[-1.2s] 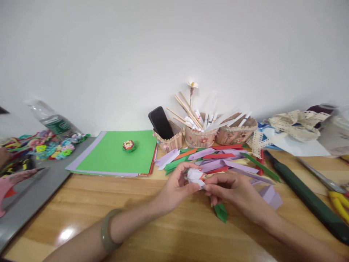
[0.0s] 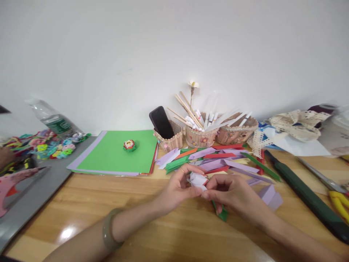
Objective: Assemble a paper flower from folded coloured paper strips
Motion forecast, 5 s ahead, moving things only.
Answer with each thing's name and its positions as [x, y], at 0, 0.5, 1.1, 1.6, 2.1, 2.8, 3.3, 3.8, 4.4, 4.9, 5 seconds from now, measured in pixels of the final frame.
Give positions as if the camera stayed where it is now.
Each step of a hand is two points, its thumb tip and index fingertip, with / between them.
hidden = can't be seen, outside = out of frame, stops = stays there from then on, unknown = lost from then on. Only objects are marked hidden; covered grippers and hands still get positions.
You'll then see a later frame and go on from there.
folded paper flower: [198, 181] [198, 180] [196, 179] [198, 185] [198, 198] [193, 193] [201, 182] [200, 179] [199, 177] [195, 173] [197, 175]
left hand: [205, 191]/[202, 175] [203, 189]/[201, 174] [199, 179]/[198, 169] [193, 170]/[204, 178] [199, 175]/[206, 201] [196, 171]/[208, 194] [195, 176]/[200, 171] [202, 189]/[200, 170] [202, 187]/[201, 174] stops
right hand: [199, 192]/[207, 198] [199, 190]/[205, 197] [201, 186]/[201, 185] [213, 183]/[201, 176] [204, 189]/[202, 198] [207, 173]/[210, 183] [209, 177]/[209, 186] [209, 179]/[208, 188] [208, 179]/[207, 184] [207, 181]/[202, 181] [206, 181]/[203, 183]

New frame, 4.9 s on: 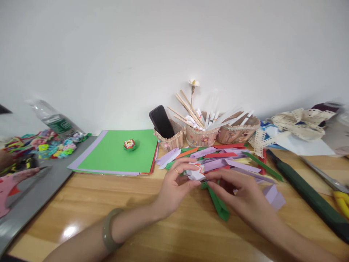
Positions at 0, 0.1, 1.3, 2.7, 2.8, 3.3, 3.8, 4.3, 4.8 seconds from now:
folded paper flower: [196, 173] [197, 175] [198, 178] stops
left hand: [200, 183]/[199, 171] [202, 185]/[201, 173] [203, 189]/[203, 175] [203, 188]/[203, 176] [203, 188]/[203, 177] [203, 189]/[201, 178] [204, 189]/[200, 177] [205, 190]/[201, 179] [203, 188]/[203, 176]
right hand: [208, 182]/[203, 181] [206, 181]/[203, 183] [210, 183]/[206, 190] [209, 184]/[203, 190] [210, 183]/[204, 189] [204, 186]/[205, 196] [204, 186]/[206, 196] [202, 188]/[208, 198] [204, 183]/[205, 191]

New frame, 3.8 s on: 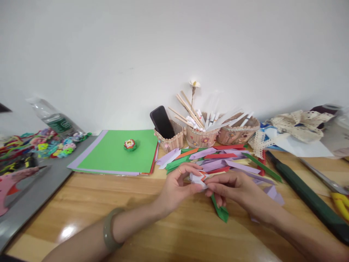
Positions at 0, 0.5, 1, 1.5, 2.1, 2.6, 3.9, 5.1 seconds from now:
folded paper flower: [198, 180] [199, 181] [199, 179] [200, 179] [199, 178] [199, 179] [201, 179] [196, 197]
left hand: [204, 189]/[200, 178] [205, 190]/[201, 179] [204, 188]/[204, 177] [205, 190]/[203, 178] [204, 188]/[203, 173] [205, 187]/[204, 174] [202, 183]/[202, 169] [196, 168]/[207, 195]
right hand: [205, 186]/[207, 197] [202, 188]/[208, 198] [205, 184]/[205, 192] [203, 186]/[207, 194] [207, 181]/[208, 191] [206, 182]/[208, 192] [208, 179]/[204, 183] [212, 167]/[217, 177]

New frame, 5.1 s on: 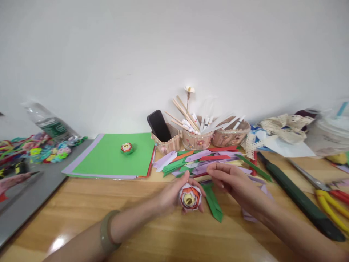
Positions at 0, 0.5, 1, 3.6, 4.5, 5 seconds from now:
folded paper flower: [190, 197] [187, 201] [188, 214] stops
cream lace ribbon: [282, 130] [281, 126] outside hidden hidden hidden
left hand: [190, 169]/[202, 196] [188, 175]/[194, 186] [185, 178]/[197, 180] [148, 203]/[136, 220] [202, 220]/[192, 219] [207, 208]/[199, 202]
right hand: [205, 169]/[210, 178] [271, 129]/[269, 123] outside outside [209, 218]/[211, 238] [220, 203]/[214, 220]

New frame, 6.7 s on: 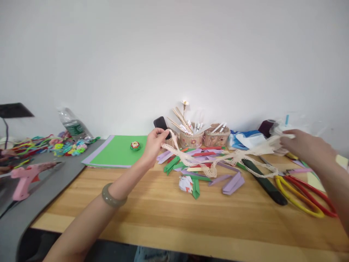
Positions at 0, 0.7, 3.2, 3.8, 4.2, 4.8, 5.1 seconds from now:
cream lace ribbon: [229, 157] [208, 109] [209, 138] [202, 132] [202, 139] [198, 125] [209, 127]
left hand: [170, 131]/[165, 134] [134, 93]/[129, 99] [218, 117]/[219, 117] [197, 108]/[196, 109] [220, 142]/[215, 124] [201, 119]/[203, 111] [214, 116]/[219, 113]
right hand: [279, 124]/[274, 125] [250, 103]/[245, 107] [202, 126]/[202, 120] [200, 140]/[206, 146] [210, 128]/[210, 126] [200, 131]/[197, 121] [205, 123]/[206, 123]

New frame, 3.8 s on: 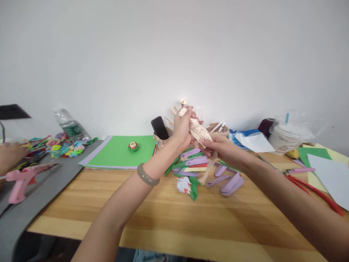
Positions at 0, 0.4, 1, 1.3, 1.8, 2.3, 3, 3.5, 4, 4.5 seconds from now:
cream lace ribbon: [199, 132] [200, 139] [196, 125] [207, 127] [224, 105] [227, 111] [217, 114] [201, 124] [199, 127] [197, 131]
left hand: [193, 107]/[193, 109] [218, 142]/[213, 123] [198, 119]/[200, 111] [211, 116]/[216, 113] [208, 112]/[220, 96] [202, 133]/[207, 127] [198, 129]/[198, 130] [191, 128]/[195, 126] [191, 122]/[196, 120] [179, 151]/[179, 153]
right hand: [197, 140]/[203, 147] [207, 127]/[207, 125] [197, 131]/[194, 121] [202, 123]/[204, 123] [222, 104]/[221, 103] [225, 110]/[225, 108] [215, 112]/[215, 110] [204, 126]/[202, 123] unknown

